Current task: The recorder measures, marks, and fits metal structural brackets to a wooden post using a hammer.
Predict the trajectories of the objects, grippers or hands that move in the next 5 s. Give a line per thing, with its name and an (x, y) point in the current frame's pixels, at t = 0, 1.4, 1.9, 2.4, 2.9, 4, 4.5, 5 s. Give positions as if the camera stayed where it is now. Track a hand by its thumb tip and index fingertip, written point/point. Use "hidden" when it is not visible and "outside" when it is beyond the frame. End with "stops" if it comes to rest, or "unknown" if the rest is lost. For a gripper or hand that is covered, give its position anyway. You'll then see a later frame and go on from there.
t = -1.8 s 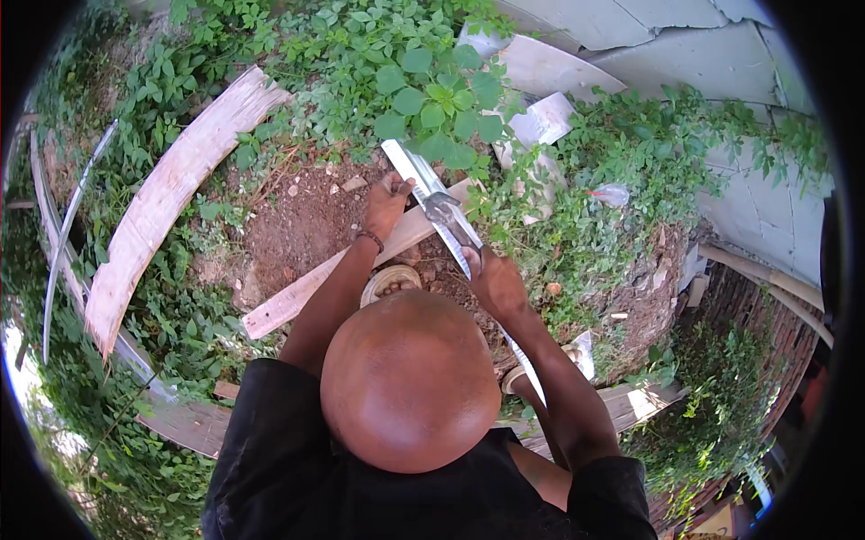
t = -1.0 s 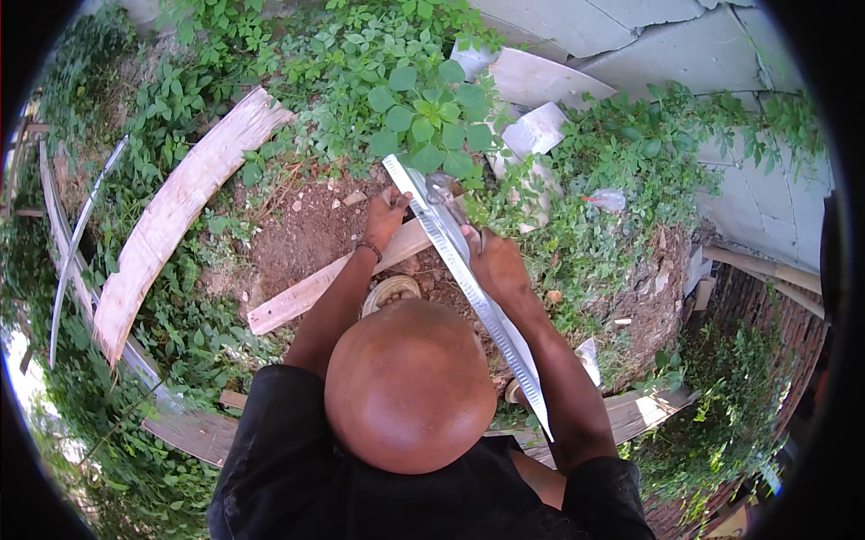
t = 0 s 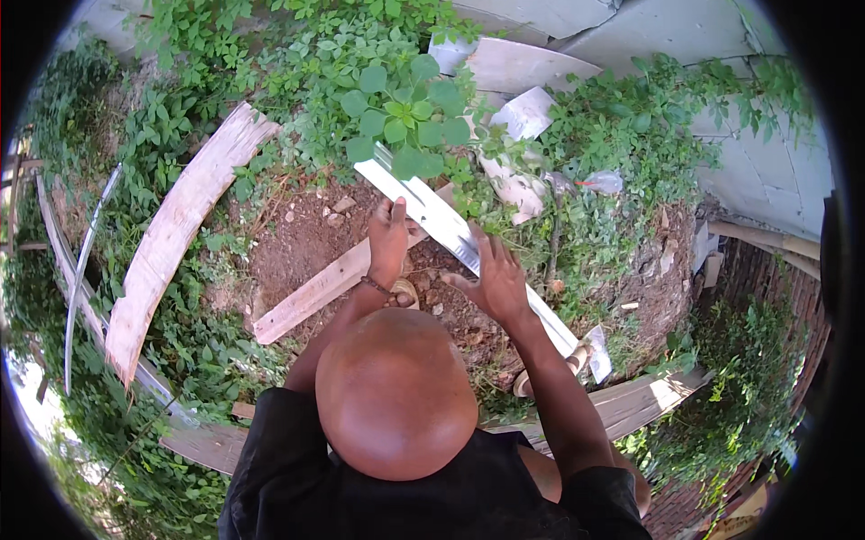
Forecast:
silver metal channel bracket: (466, 250) (440, 275) (447, 266) (452, 261) (459, 274) (803, 232) (773, 282) (728, 280)
narrow wooden post: (345, 273) (345, 273) (343, 276) (350, 269) (346, 269) hidden (803, 342) (773, 353)
left hand: (400, 196)/(411, 203) (397, 194)/(399, 205) (403, 263)/(389, 218) (412, 259)/(421, 216) (414, 257)/(429, 217) unknown
right hand: (455, 275)/(479, 228) (429, 287)/(438, 232) (441, 278)/(450, 227) (447, 278)/(456, 228) (444, 243)/(472, 223) unknown

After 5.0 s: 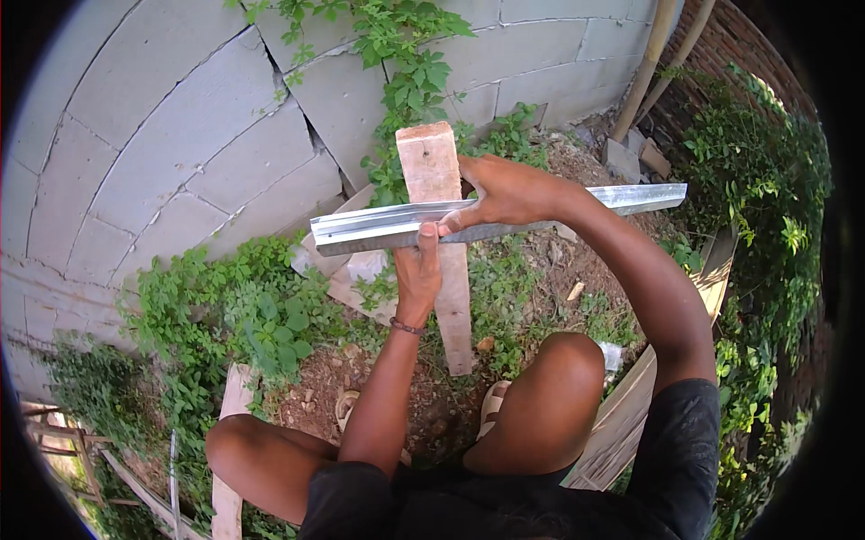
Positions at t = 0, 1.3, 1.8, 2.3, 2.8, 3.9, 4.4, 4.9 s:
silver metal channel bracket: (507, 216) (547, 284) (552, 276) (534, 265) (555, 293) (529, 183) (636, 177) (616, 170)
narrow wooden post: (446, 256) (495, 342) (507, 329) (492, 328) (495, 335) (454, 231) (547, 178) (549, 154)
left hand: (427, 221)/(436, 216) (472, 279)/(481, 256) (484, 261)/(496, 252) (519, 257)/(509, 256) (519, 271)/(512, 273) (448, 130)/(451, 162) (597, 97)/(575, 126) (589, 77)/(558, 98)
right hand: (447, 234)/(446, 171) (524, 324)/(524, 283) (537, 313)/(531, 282) (535, 283)/(539, 277) (530, 293)/(543, 292) (504, 334)/(510, 320) (561, 308)/(568, 312) (427, 340)/(437, 342)

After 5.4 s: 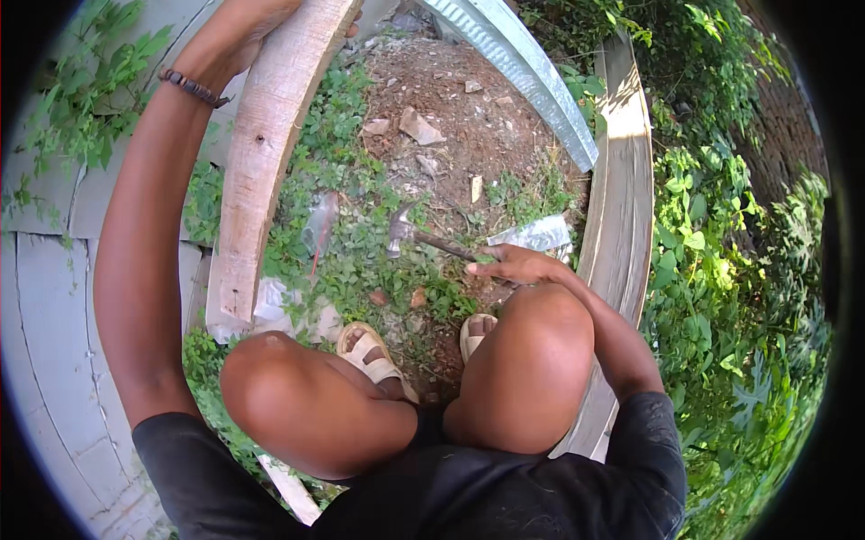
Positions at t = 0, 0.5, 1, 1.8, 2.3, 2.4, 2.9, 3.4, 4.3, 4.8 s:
silver metal channel bracket: (503, 40) (551, 48) (488, 154) (470, 160) (458, 164) (460, 163) stops
narrow wooden post: (270, 115) (359, 90) (398, 175) (396, 185) (383, 195) (381, 194) (387, 188) stops
claw hammer: (432, 242) (598, 239) (584, 211) (559, 128) (516, 109) stops
left hand: outside outside/(452, 5) (430, 108)/(431, 137) (428, 125)/(412, 143) (436, 141)/(417, 155) (439, 137)/(420, 150) (438, 137)/(413, 141) (438, 149)/(424, 127) (456, 157)/(425, 121) (455, 156)/(421, 120)
right hand: (470, 271)/(485, 251) (611, 297)/(612, 306) (629, 268)/(633, 273) (579, 175)/(590, 172) (481, 204)/(477, 162) (486, 207)/(483, 165) (490, 205)/(487, 164) stops

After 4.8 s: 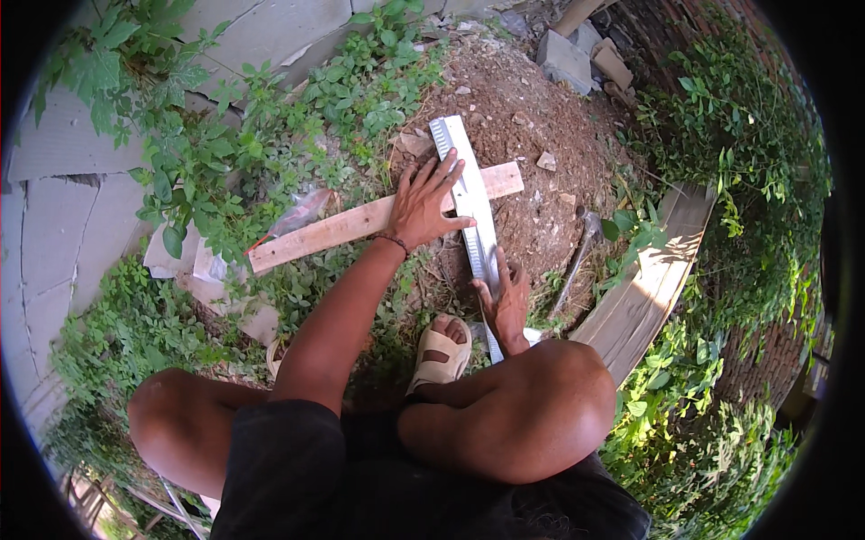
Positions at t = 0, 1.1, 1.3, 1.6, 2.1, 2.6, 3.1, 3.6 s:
claw hammer: (577, 261) (577, 261) (577, 261) (577, 243) (594, 245) (530, 209) (501, 223) (485, 230)
right hand: (481, 284)/(501, 249) (508, 213)/(511, 194) (477, 211)/(479, 186) (568, 226)/(587, 231) (599, 248)/(583, 254) (535, 235)/(541, 235) (512, 252)/(526, 250) (511, 255)/(525, 252)

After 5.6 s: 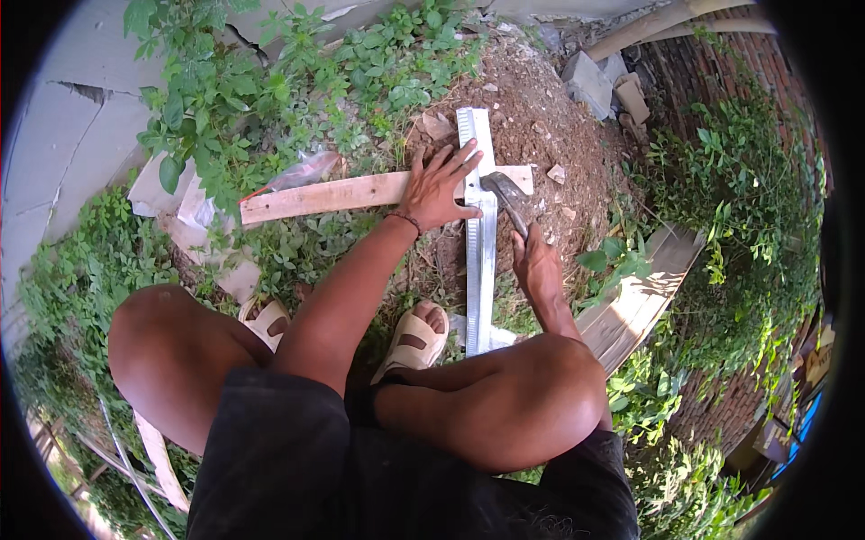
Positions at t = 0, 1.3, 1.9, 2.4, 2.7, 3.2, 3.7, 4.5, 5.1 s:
claw hammer: (514, 208) (524, 183) (518, 175) (517, 158) (515, 162) (497, 189) (498, 205) (511, 197) (521, 207)
right hand: (515, 235)/(528, 236) (522, 207)/(534, 208) (526, 191)/(540, 198) (528, 174)/(539, 184) (522, 181)/(534, 191) (506, 207)/(519, 213) (504, 224)/(517, 229) (516, 219)/(528, 223) (513, 226)/(524, 227)

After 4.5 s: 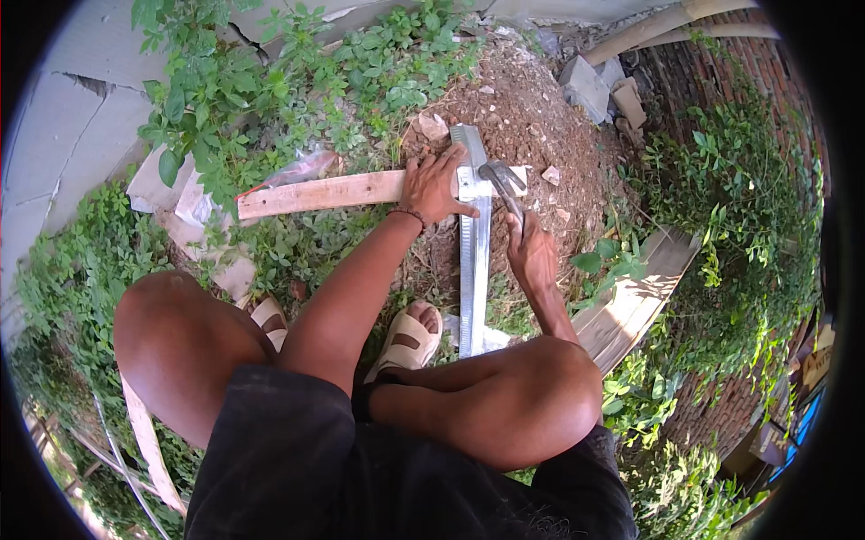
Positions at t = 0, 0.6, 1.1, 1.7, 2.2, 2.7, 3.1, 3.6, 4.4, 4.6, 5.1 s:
silver metal channel bracket: (474, 240) (475, 241) (470, 240) (479, 237) (479, 235) (478, 233) (477, 234) (476, 237) (726, 169) hidden hidden
narrow wooden post: (381, 186) (383, 185) (379, 186) (388, 183) (387, 184) (386, 187) (384, 186) (381, 185) (328, 24) (38, 183) (70, 308)
claw hammer: (508, 196) (518, 205) (489, 191) (552, 259) (549, 270) (549, 270) (549, 270) (549, 270) (549, 270) (549, 270) hidden
right hand: (513, 218)/(525, 223) (509, 225)/(521, 227) (487, 211)/(502, 221) (546, 261)/(536, 284) (491, 208)/(482, 155) (488, 210)/(481, 158) (486, 210)/(484, 157) (483, 210)/(483, 164) unknown

